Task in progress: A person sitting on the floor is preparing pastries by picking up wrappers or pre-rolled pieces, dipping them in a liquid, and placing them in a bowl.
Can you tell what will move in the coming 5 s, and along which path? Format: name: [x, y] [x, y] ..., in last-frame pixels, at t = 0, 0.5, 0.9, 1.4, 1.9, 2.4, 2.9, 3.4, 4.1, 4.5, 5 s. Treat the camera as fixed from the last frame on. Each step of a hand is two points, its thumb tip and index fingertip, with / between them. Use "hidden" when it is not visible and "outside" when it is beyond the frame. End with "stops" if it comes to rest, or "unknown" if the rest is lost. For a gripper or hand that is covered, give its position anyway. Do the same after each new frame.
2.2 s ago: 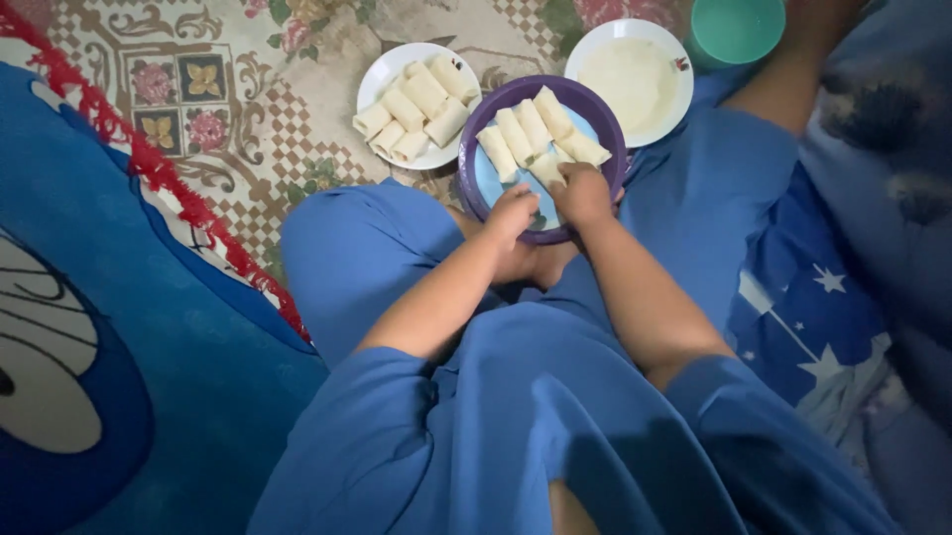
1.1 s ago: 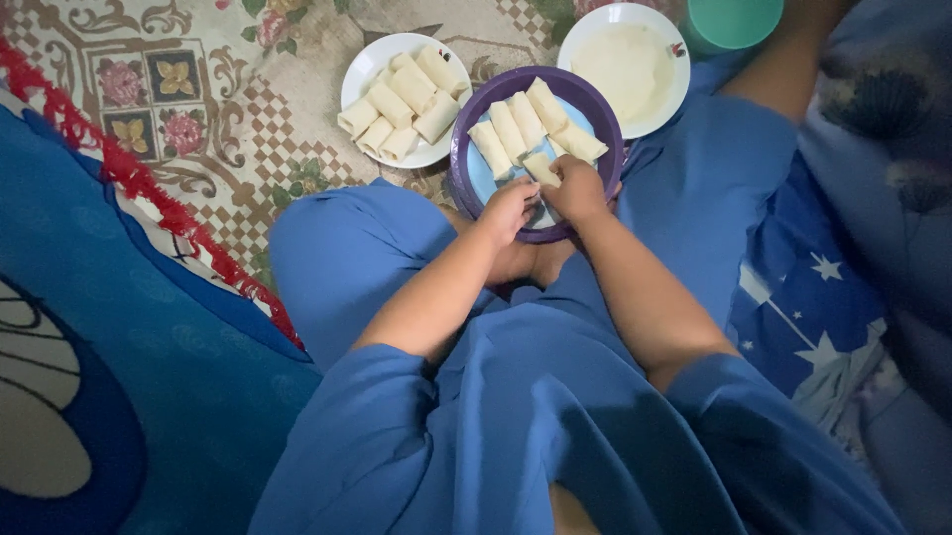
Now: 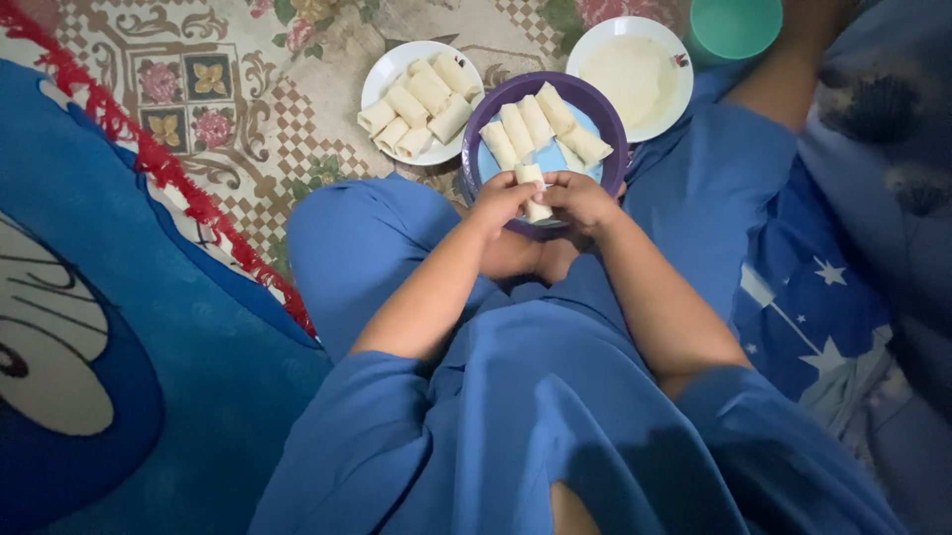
pale rolled pastry: [533, 193] [527, 187] [497, 126] [450, 62] [447, 60] [451, 68] stops
pale rolled pastry: [585, 144] [585, 144] [585, 144] [585, 144] [585, 144] [585, 144] [585, 144] [572, 136] [561, 143] [553, 156] [541, 163]
left hand: [540, 194]/[533, 184] [532, 191]/[525, 178] [499, 123]/[491, 112] [459, 83]/[456, 79] [463, 101]/[450, 97] [477, 99]/[478, 92] [549, 183]/[543, 168] [561, 170]/[544, 162] [555, 163]/[545, 155] [553, 174]/[549, 174] [538, 160]/[530, 159]
right hand: [536, 195]/[539, 180] [528, 190]/[532, 179] [499, 133]/[503, 119] [468, 81]/[474, 56] [461, 83]/[463, 69] [475, 114]/[470, 106] [542, 178]/[547, 180] [578, 148]/[575, 137] [559, 168]/[576, 138] [552, 177]/[565, 157] [541, 176]/[546, 159]

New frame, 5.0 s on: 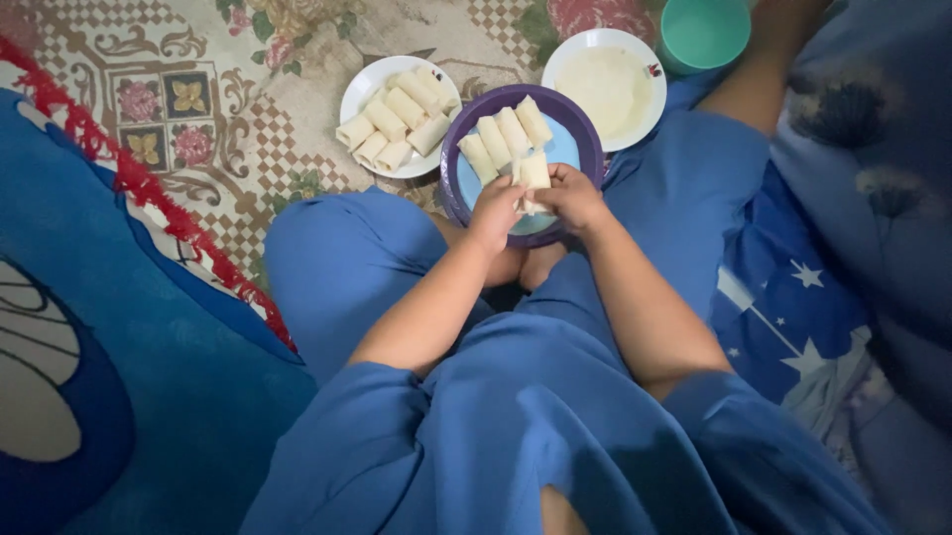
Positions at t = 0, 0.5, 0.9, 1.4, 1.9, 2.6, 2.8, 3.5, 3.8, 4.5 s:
pale rolled pastry: [533, 181] [523, 181] [522, 195] [531, 202] [537, 216] [528, 203] [519, 206] [402, 133] [404, 142] [413, 141]
left hand: [529, 178]/[522, 176] [540, 187]/[522, 178] [526, 189]/[520, 180] [531, 200]/[527, 185] [537, 214]/[535, 204] [531, 200]/[522, 199] [521, 192]/[507, 186] [388, 132]/[386, 127] [385, 133]/[393, 146] [402, 156]/[403, 146]
right hand: [533, 192]/[537, 175] [522, 209]/[529, 174] [544, 197]/[549, 175] [542, 188]/[538, 180] [541, 207]/[543, 188] [535, 206]/[532, 190] [530, 211]/[522, 192] [430, 122]/[424, 111] [422, 127]/[416, 122] [426, 126]/[427, 132]

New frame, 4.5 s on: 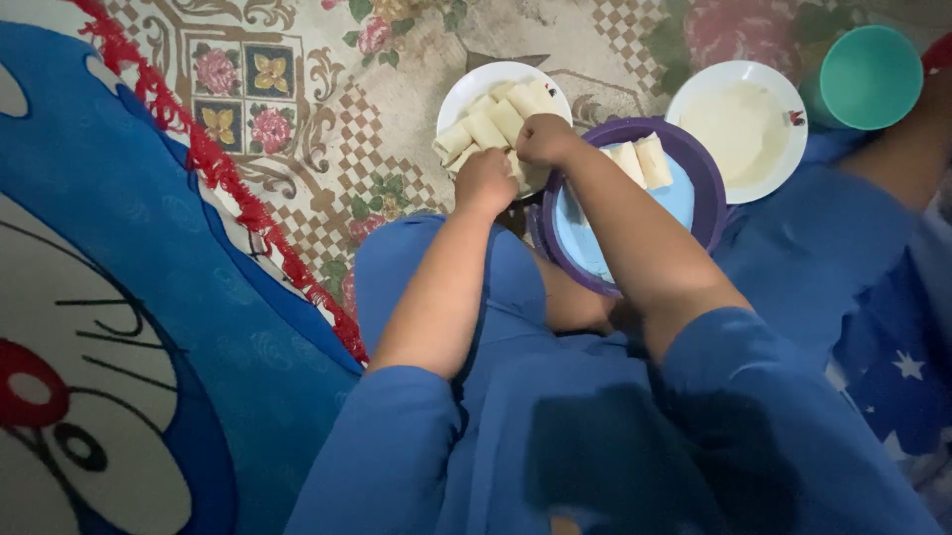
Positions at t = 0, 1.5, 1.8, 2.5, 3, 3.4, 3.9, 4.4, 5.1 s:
pale rolled pastry: [519, 163] [525, 158] [524, 160] [536, 179] stops
pale rolled pastry: [573, 208] [573, 208] [573, 208] [573, 208] [573, 208] [573, 208] [576, 184] [591, 196] [643, 236]
left hand: [505, 178]/[504, 166] [506, 150]/[506, 152] [510, 176]/[507, 159] [498, 160]/[502, 159] [609, 235]/[608, 228] [617, 249]/[615, 239] [588, 199]/[568, 187] [605, 214]/[581, 202] [645, 253]/[636, 216]
right hand: [526, 145]/[527, 152] [522, 158]/[526, 154] [526, 156]/[529, 160] [572, 147]/[570, 137] [618, 233]/[617, 224] [628, 244]/[625, 236] [636, 227]/[633, 231] [616, 231]/[615, 227] [645, 259]/[649, 214]

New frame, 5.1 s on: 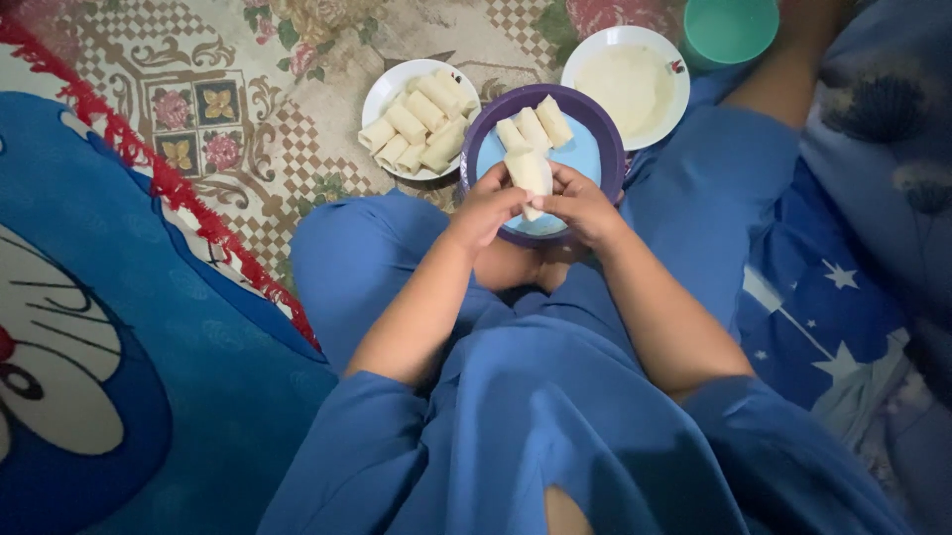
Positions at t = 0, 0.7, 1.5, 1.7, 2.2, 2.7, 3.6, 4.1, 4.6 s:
pale rolled pastry: [530, 181] [524, 187] [399, 94] [390, 88] [390, 90] [399, 104] stops
pale rolled pastry: [512, 137] [512, 137] hidden hidden hidden hidden [512, 156] [509, 167] [525, 194]
left hand: [531, 195]/[526, 166] [516, 191]/[509, 181] [385, 111]/[376, 97] [374, 104]/[367, 92] [384, 98]/[370, 96] [426, 129]/[431, 119] [521, 162]/[496, 159] [515, 166]/[495, 166] [533, 194]/[525, 195]
right hand: [533, 201]/[535, 162] [540, 197]/[533, 178] [424, 98]/[417, 77] [415, 90]/[403, 70] [401, 81]/[400, 73] [460, 151]/[452, 135] [542, 212]/[541, 201] [543, 205]/[541, 198] [521, 217]/[537, 180]

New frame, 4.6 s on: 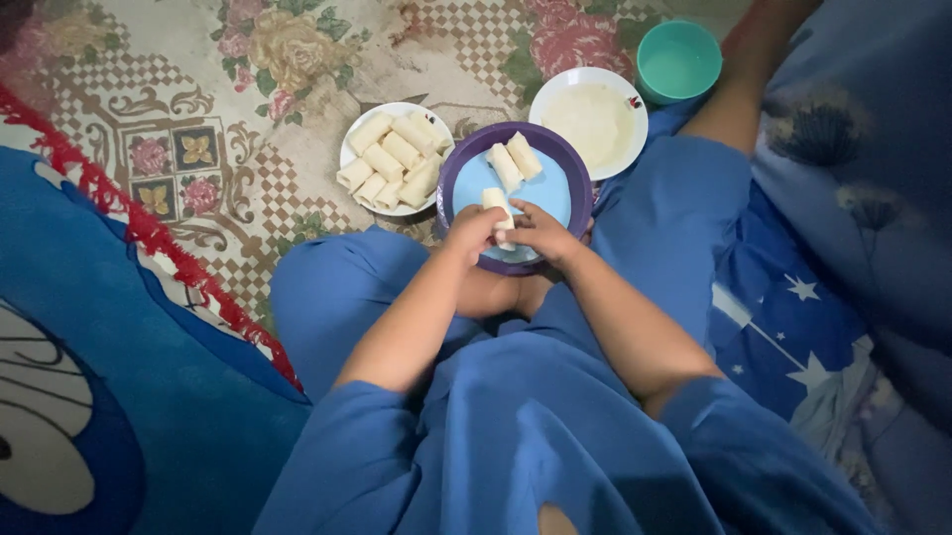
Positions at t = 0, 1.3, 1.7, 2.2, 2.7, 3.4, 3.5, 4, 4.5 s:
pale rolled pastry: [498, 214] [519, 217] [523, 241] [524, 230] [511, 212] [498, 219] [500, 221] [494, 198] [491, 201]
left hand: [507, 214]/[500, 215] [512, 219]/[506, 214] [535, 240]/[528, 236] [527, 227]/[524, 229] [512, 207]/[517, 213] [491, 211]/[482, 201] [491, 210]/[483, 204] [484, 193]/[475, 193] [487, 212]/[480, 212]
right hand: [495, 235]/[510, 201] [531, 206]/[535, 191] [525, 219]/[530, 195] [521, 214]/[522, 211] [510, 216]/[507, 205] [503, 230]/[505, 220] [504, 225]/[504, 218] [501, 192]/[502, 184] [492, 186]/[495, 183]

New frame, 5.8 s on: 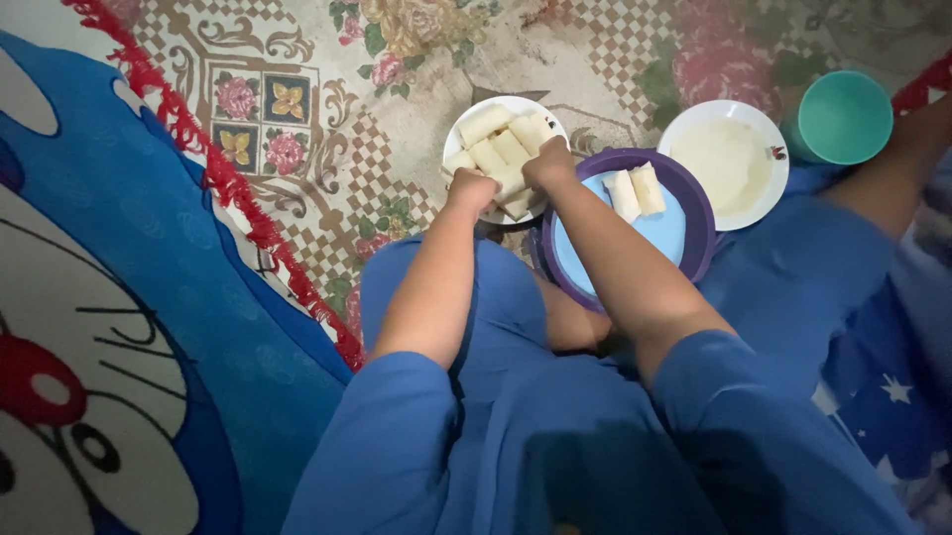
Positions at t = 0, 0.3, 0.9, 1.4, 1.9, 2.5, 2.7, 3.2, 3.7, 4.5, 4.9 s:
pale rolled pastry: [510, 180] [516, 176] [527, 176] [524, 177] [524, 180] stops
pale rolled pastry: [647, 189] [647, 189] [647, 189] [647, 189] [647, 189] [647, 189] [647, 189] [647, 189] [667, 186] [678, 211] [640, 269]
left hand: [498, 185]/[483, 177] [501, 183]/[487, 169] [520, 194]/[520, 166] [515, 193]/[508, 179] [507, 182]/[505, 175] [567, 208]/[566, 203] [602, 236]/[604, 237] [629, 241]/[618, 236] [636, 196]/[610, 187] [687, 223]/[661, 211] [645, 267]/[628, 260]
right hand: [531, 174]/[549, 148] [539, 165]/[554, 147] [536, 163]/[542, 134] [538, 181]/[534, 167] [543, 172]/[541, 160] [587, 215]/[584, 211] [620, 247]/[615, 246] [667, 256]/[663, 249] [667, 202]/[683, 184] [682, 226]/[686, 209] [655, 280]/[655, 263]

